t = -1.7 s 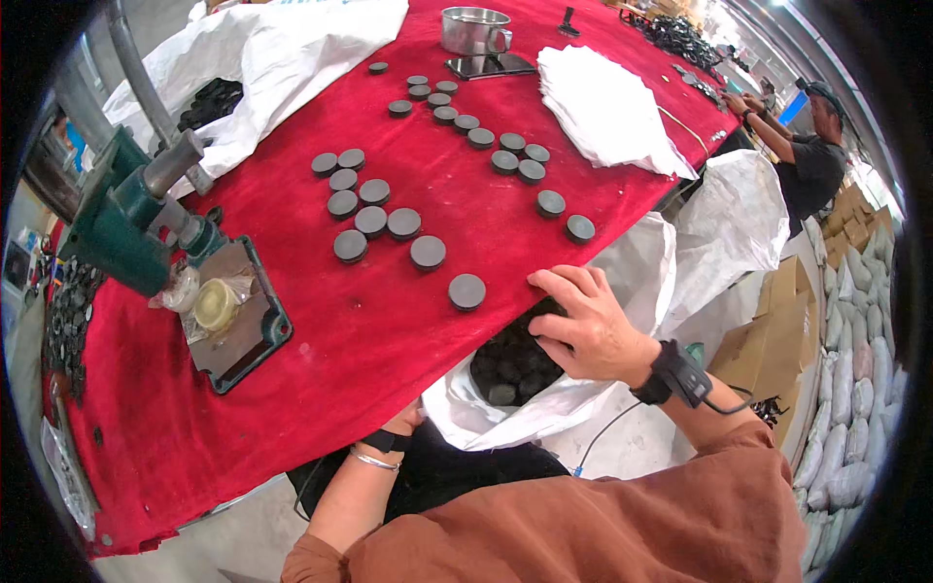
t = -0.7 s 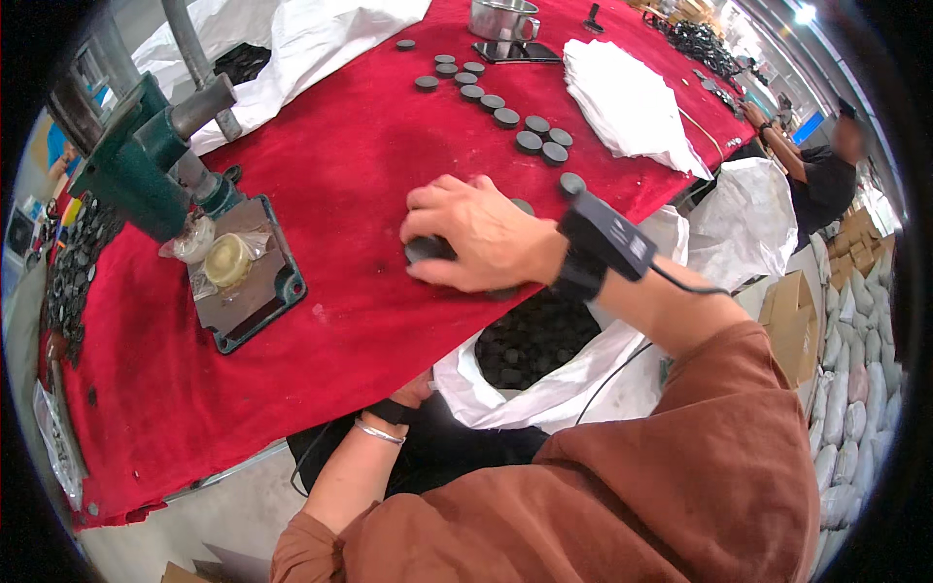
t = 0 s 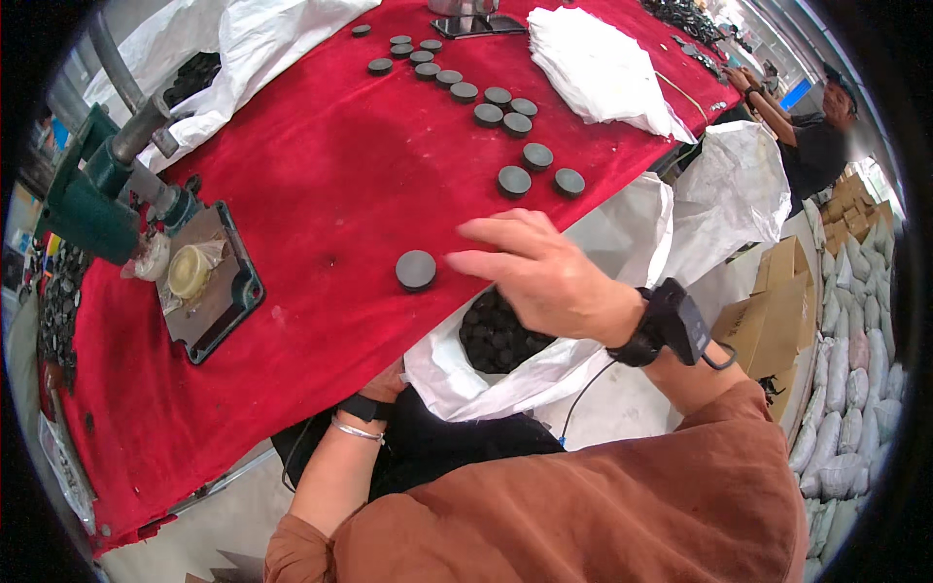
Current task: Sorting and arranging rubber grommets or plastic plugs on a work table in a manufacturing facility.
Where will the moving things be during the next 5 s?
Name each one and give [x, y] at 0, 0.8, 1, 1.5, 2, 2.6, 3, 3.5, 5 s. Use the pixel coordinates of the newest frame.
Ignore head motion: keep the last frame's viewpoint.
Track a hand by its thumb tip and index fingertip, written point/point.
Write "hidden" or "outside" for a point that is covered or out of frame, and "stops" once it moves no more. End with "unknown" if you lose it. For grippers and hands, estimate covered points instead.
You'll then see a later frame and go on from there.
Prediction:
white woven sack of black caps: [532, 357] [543, 341] [479, 371] [513, 351] [543, 341] [525, 352] [525, 339] [551, 336] [567, 346]
bunch of black round caps: [452, 83] [452, 83] [452, 83] [427, 79] [505, 176] [521, 308] hidden hidden hidden
small bunch of black round caps: hidden hidden hidden hidden [562, 125] [562, 125] [562, 125] [584, 166] hidden
left hand: [393, 305]/[413, 299] [406, 330]/[424, 324] [383, 324]/[401, 318] [368, 326]/[386, 319] [398, 320]/[418, 314] [407, 313]/[427, 311] [393, 323]/[413, 321] [404, 322]/[426, 322] [485, 341]/[491, 342]
right hand: [499, 283]/[457, 260] [420, 73]/[426, 54] [353, 52]/[354, 28] [365, 80]/[384, 59] [455, 161]/[455, 134] [530, 314]/[530, 292] [452, 74]/[442, 63] [543, 132]/[522, 118] [601, 219]/[594, 215]

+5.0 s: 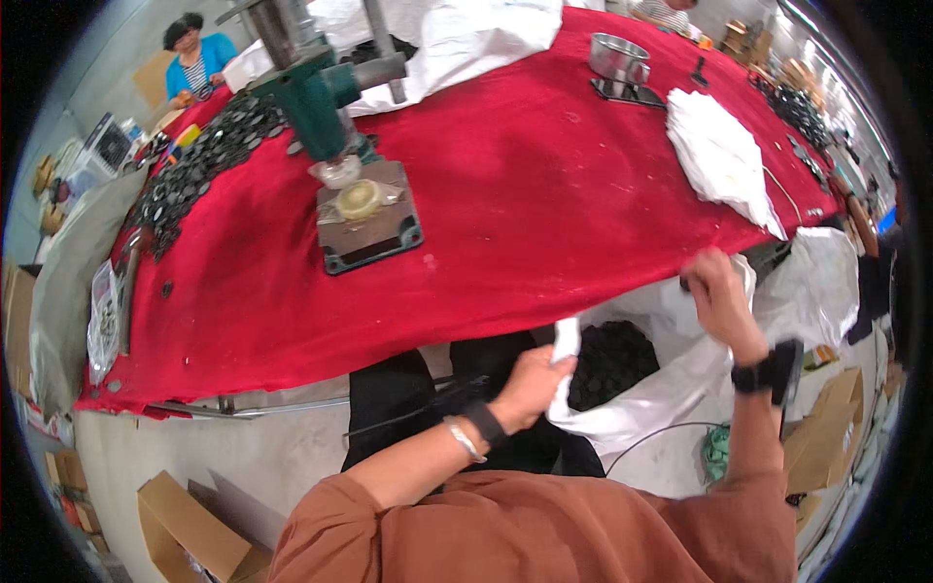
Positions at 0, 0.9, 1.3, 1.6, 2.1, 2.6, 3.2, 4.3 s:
white woven sack of black caps: [641, 376] [574, 417] [574, 417] [574, 417] hidden hidden hidden hidden
mallet with grey handle: [131, 277] [131, 277] [131, 277] [131, 277] [131, 288] [137, 280] [88, 251] [109, 259]
left hand: [573, 358]/[577, 362] [385, 452]/[399, 441] [300, 528]/[310, 519] [197, 449]/[202, 442] [139, 338]/[124, 334] [149, 322]/[141, 331] [90, 281]/[87, 286] [118, 280]/[110, 264]
right hand: [694, 281]/[689, 276] [483, 335]/[466, 304] [380, 361]/[337, 317] [406, 344]/[362, 294] [463, 367]/[422, 311] [484, 385]/[434, 334] [426, 391]/[407, 328] [173, 303]/[176, 262]

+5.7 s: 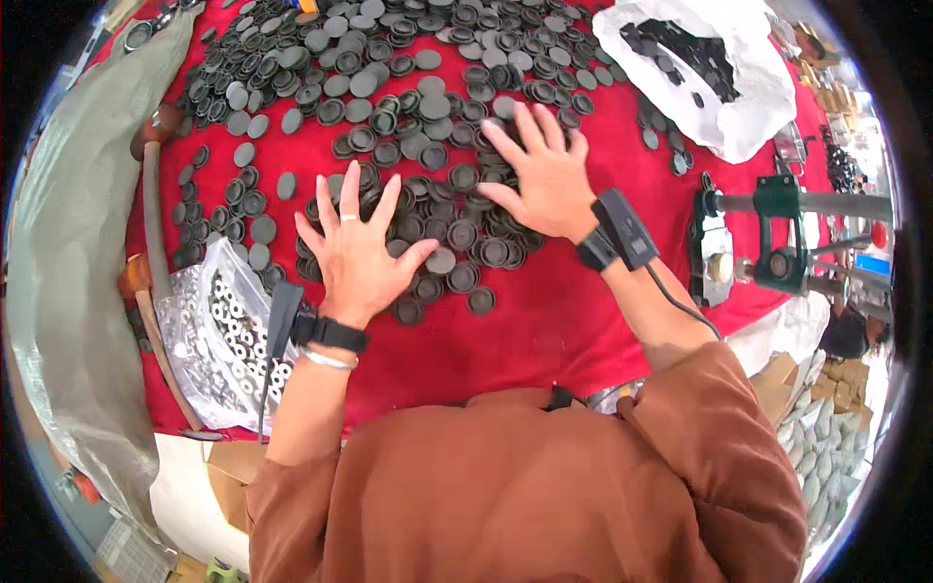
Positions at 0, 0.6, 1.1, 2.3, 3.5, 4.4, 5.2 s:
pile of black plastic plugs: [437, 204] [437, 231] [417, 234] [398, 249] [396, 266] [414, 275] [421, 271]
left hand: [422, 240]/[394, 176] [378, 344]/[360, 306] [325, 334]/[300, 308] [259, 319]/[251, 302] [326, 366]/[309, 349] [373, 345]/[339, 303] [380, 319]/[335, 272]
right hand: [485, 185]/[488, 126] [492, 305]/[494, 265] [409, 281]/[401, 271] [383, 259]/[392, 253] [421, 287]/[417, 273] [431, 379]/[417, 353] [440, 306]/[440, 283]

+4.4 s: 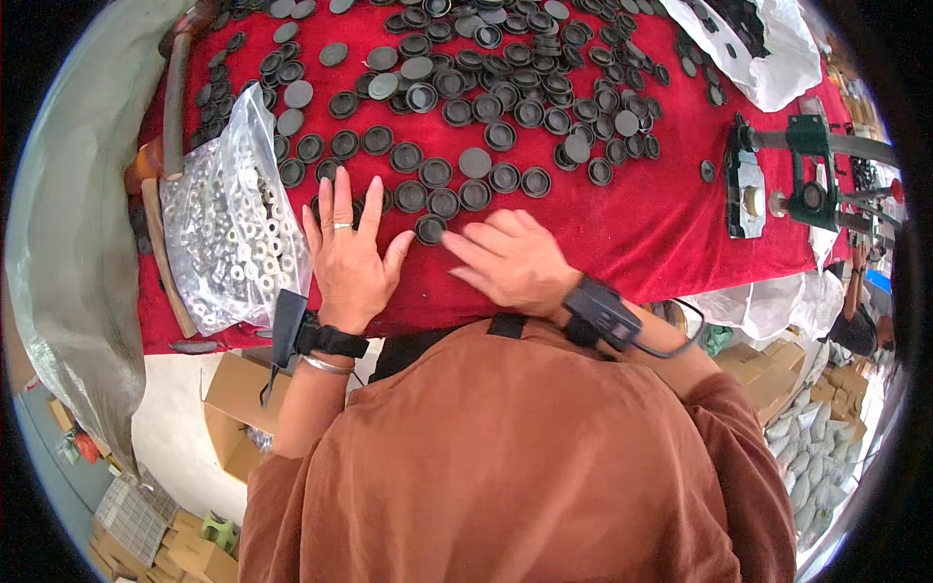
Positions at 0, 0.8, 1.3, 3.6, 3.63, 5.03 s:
left hand: [400, 232]/[368, 178] [412, 196]/[370, 138] [412, 191]/[379, 134] [408, 108]/[406, 87] [408, 106]/[405, 84] [371, 90]/[369, 72]
right hand: [464, 269]/[452, 233] [479, 186]/[480, 162] [489, 181]/[519, 176] [458, 112]/[451, 98] [447, 101]/[435, 84] [447, 93]/[452, 75]

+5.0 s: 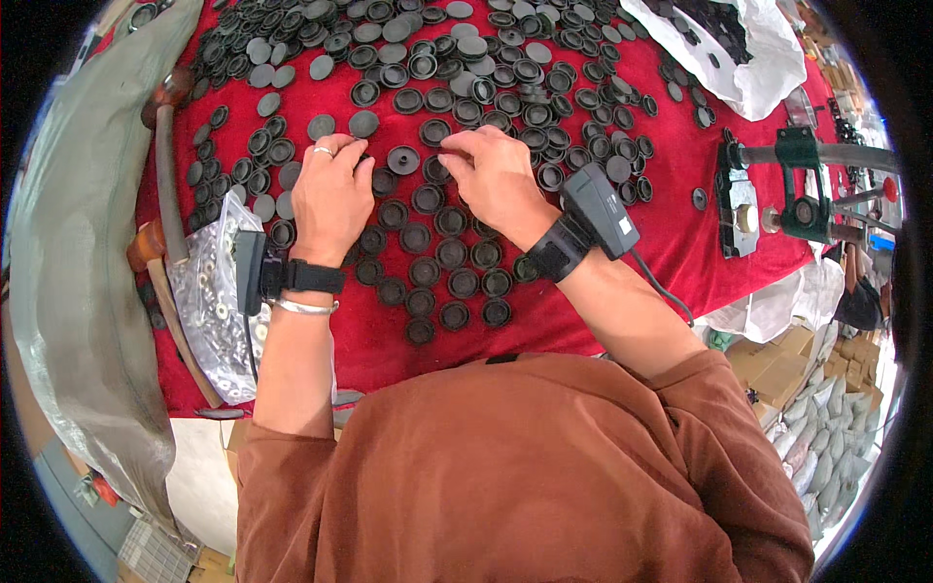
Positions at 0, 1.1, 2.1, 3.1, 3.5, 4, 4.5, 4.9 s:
pile of black plastic plugs: [437, 211] [478, 213] [458, 216] [468, 191] [489, 201] [503, 217] [516, 212] [493, 205]
left hand: [364, 160]/[360, 140] [391, 159]/[378, 125] [468, 317]/[442, 252] [463, 319]/[442, 255] [458, 317]/[439, 253] [460, 316]/[439, 252] [458, 317]/[440, 255] [473, 317]/[440, 253]
right hand: [440, 159]/[444, 138] [556, 216]/[564, 194] [494, 198]/[502, 180] [516, 151]/[518, 130] [568, 176]/[570, 166] [543, 285]/[545, 252] [578, 243]/[590, 216] [525, 191]/[526, 152]

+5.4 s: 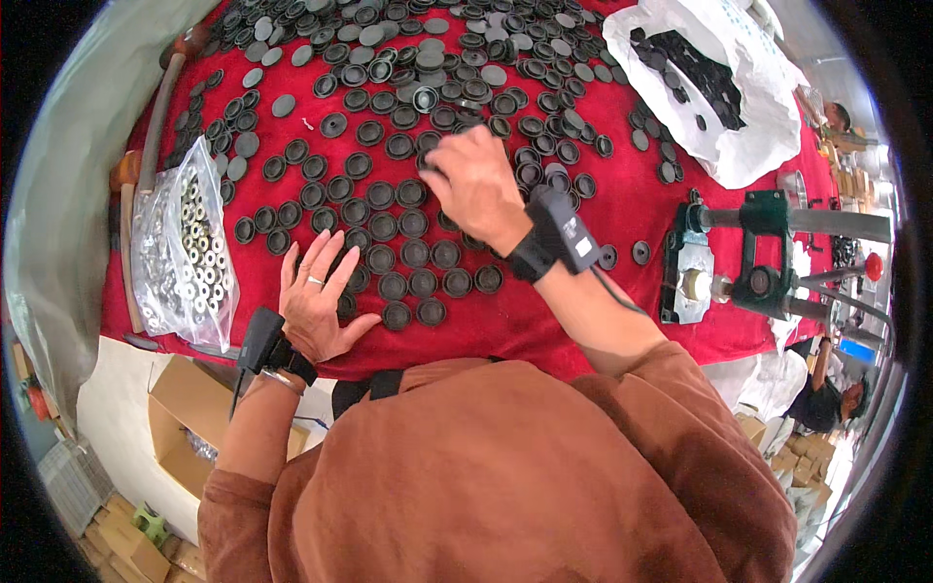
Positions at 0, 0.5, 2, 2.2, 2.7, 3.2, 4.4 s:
pile of black plastic plugs: [397, 211] [390, 206] [396, 201] [393, 202] [392, 192] [389, 194] [383, 195]
right hand: [429, 178]/[431, 162] [403, 186]/[401, 146] [340, 156]/[359, 102] [349, 137]/[375, 84] [349, 104]/[361, 62] [317, 142]/[320, 104] [327, 126]/[324, 97]

